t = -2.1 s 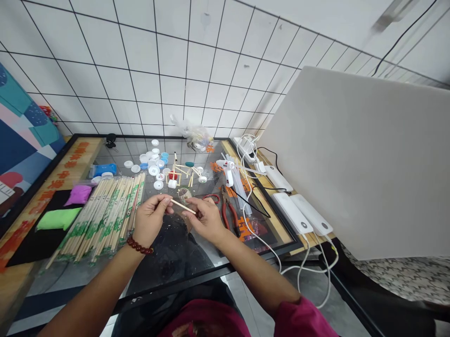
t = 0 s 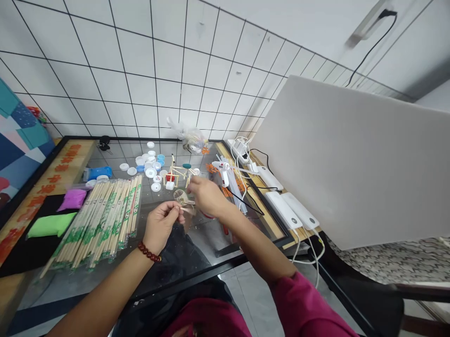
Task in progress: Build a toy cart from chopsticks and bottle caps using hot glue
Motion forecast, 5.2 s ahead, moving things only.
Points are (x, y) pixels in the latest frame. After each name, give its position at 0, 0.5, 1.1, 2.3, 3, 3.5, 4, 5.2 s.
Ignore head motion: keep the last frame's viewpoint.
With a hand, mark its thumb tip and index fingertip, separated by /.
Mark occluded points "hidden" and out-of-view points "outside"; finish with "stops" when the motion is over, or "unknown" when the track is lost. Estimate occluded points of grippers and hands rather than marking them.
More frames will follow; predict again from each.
short wooden chopstick piece: (186, 209) hidden hidden (176, 200) (174, 204) (174, 201) hidden hidden
left hand: (183, 206)/(181, 207) (179, 204)/(177, 207) (179, 203)/(177, 203) (176, 204)/(176, 201) (171, 205)/(175, 205) (170, 200)/(171, 200) (175, 203)/(178, 199) (156, 195)/(154, 193)
right hand: (195, 194)/(188, 196) (198, 191)/(195, 194) (198, 171)/(202, 171) (182, 199)/(178, 204) (179, 203)/(175, 206) (182, 201)/(180, 206) (180, 207)/(176, 210) (208, 186)/(201, 182)

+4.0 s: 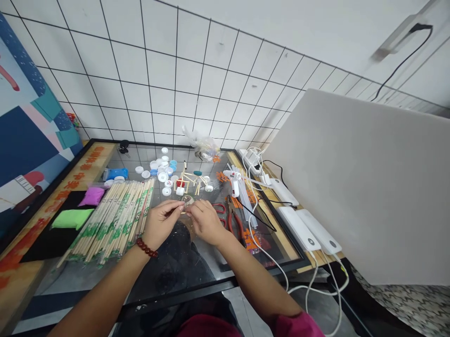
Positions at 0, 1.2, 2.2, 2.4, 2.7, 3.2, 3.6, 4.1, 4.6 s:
white hot glue gun: (233, 177) (233, 177) (233, 177) (236, 174) (250, 171) (234, 183) (243, 181) (210, 199) (222, 189)
white bottle cap with red print: (167, 191) (167, 191) (163, 188) (199, 225) (209, 220) (178, 204) (148, 189) (157, 188) (152, 187)
left hand: (185, 208)/(187, 204) (167, 198)/(165, 196) (171, 196)/(166, 194) (201, 226)/(197, 223) (209, 223)/(210, 220) unknown
right hand: (189, 213)/(185, 215) (218, 194)/(212, 189) (225, 184)/(232, 181) (231, 180)/(235, 178) (242, 176)/(241, 174) (226, 191)/(223, 187) (234, 188)/(230, 186) (209, 208)/(204, 202) (218, 197)/(214, 194)

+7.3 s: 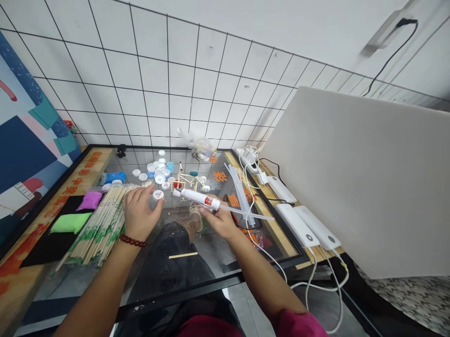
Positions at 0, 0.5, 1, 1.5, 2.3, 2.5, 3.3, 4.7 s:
white hot glue gun: (200, 198) (225, 186) (222, 187) (218, 188) (215, 189) (214, 190) (210, 196) (208, 202)
white bottle cap with red print: (158, 195) (156, 206) stops
white bottle cap with green print: (136, 172) (136, 172) hidden hidden (125, 169) (129, 168) (148, 164) hidden
left hand: (163, 200)/(160, 187) (156, 206)/(157, 194) (149, 175)/(142, 172) (154, 161)/(149, 159) (126, 171)/(126, 169) (126, 171)/(129, 168) (155, 167)/(152, 168) (157, 167)/(158, 163)
right hand: (201, 208)/(198, 201) (219, 195)/(214, 191) (217, 196)/(212, 192) (213, 197)/(208, 194) (210, 198)/(206, 195) (210, 199)/(205, 195) (207, 205)/(201, 201) (205, 210)/(201, 202)

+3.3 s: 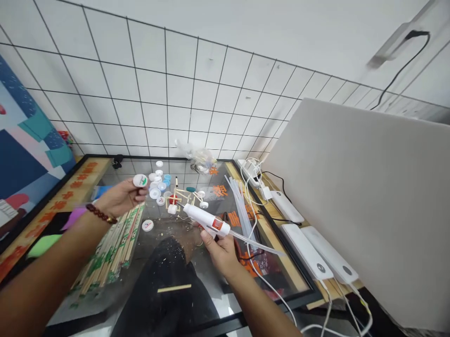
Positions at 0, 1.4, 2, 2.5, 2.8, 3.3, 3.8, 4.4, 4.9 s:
white hot glue gun: (207, 220) (202, 223) (199, 225) (227, 209) (213, 215) (186, 233) (181, 237) stops
translucent white bottle cap: hidden (153, 174) (148, 188) (132, 208) (147, 222) (155, 223) (158, 223) (158, 223) (156, 219)
left hand: (149, 184)/(145, 185) (154, 180)/(155, 175) (143, 184)/(149, 184) (135, 212)/(131, 201) (154, 222)/(155, 214) (151, 226)/(159, 210) (157, 223)/(162, 208) (158, 223)/(160, 208) (158, 224)/(157, 212)
right hand: (202, 231)/(196, 224) (201, 237)/(196, 227) (196, 236)/(193, 228) (219, 217)/(215, 212) (207, 225)/(204, 218) (189, 242)/(186, 230) (185, 246)/(181, 234) stops

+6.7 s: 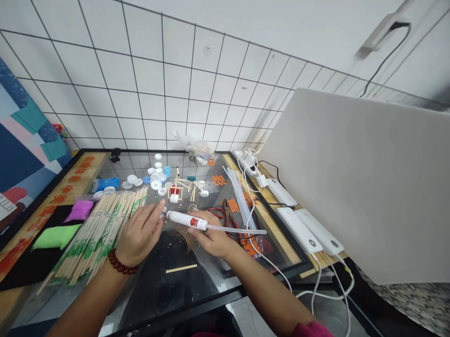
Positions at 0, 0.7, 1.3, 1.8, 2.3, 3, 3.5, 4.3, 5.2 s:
short wooden chopstick piece: (181, 269) (181, 269) (181, 269) (181, 269) (175, 263) (168, 217) (169, 209) (174, 214) (178, 209)
white hot glue gun: (186, 220) (231, 168) (220, 173) (217, 174) stops
translucent white bottle cap: (163, 214) (149, 202) (133, 197) (133, 196) (152, 204) (157, 205) (161, 205) (164, 212) (168, 217)
left hand: (162, 218)/(163, 202) (153, 209)/(135, 183) (136, 200)/(123, 186) (135, 200)/(125, 190) (148, 204)/(153, 199) (153, 207)/(156, 201) (157, 208)/(160, 200) (168, 216)/(167, 203) (173, 223)/(171, 206)
right hand: (188, 229)/(185, 217) (224, 175)/(222, 172) (213, 181)/(215, 176) (210, 208)/(209, 198) (180, 259)/(182, 257) (173, 219)/(171, 217) (173, 211)/(169, 210) (174, 216)/(173, 216) (185, 210)/(184, 213)

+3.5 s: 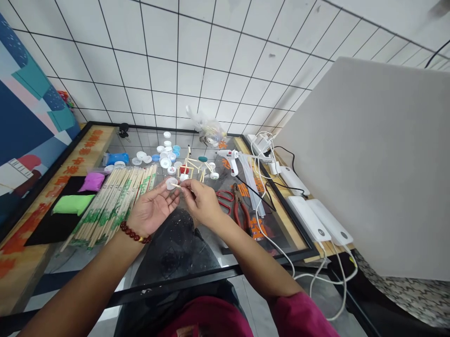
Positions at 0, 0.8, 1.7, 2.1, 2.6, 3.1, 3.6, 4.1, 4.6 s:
short wooden chopstick piece: (180, 187) (185, 193) (189, 189) (188, 196) (190, 197) (193, 202) (190, 198) stops
translucent white bottle cap: (172, 183) (175, 190) (179, 196) (179, 194) (182, 197) (186, 202) (183, 196) stops
left hand: (168, 186)/(171, 178) (180, 194)/(178, 182) (183, 202)/(181, 186) (183, 203)/(183, 186) (186, 205)/(187, 190) (184, 206)/(193, 194) (186, 203)/(189, 189) (185, 201)/(187, 186) (185, 200)/(185, 185)
right hand: (183, 190)/(179, 189) (185, 195)/(183, 195) (196, 190)/(195, 192) (192, 199)/(190, 198) (191, 196)/(187, 200) (193, 196)/(192, 205) (192, 199)/(185, 200) (192, 196)/(181, 198) (191, 196)/(179, 196)

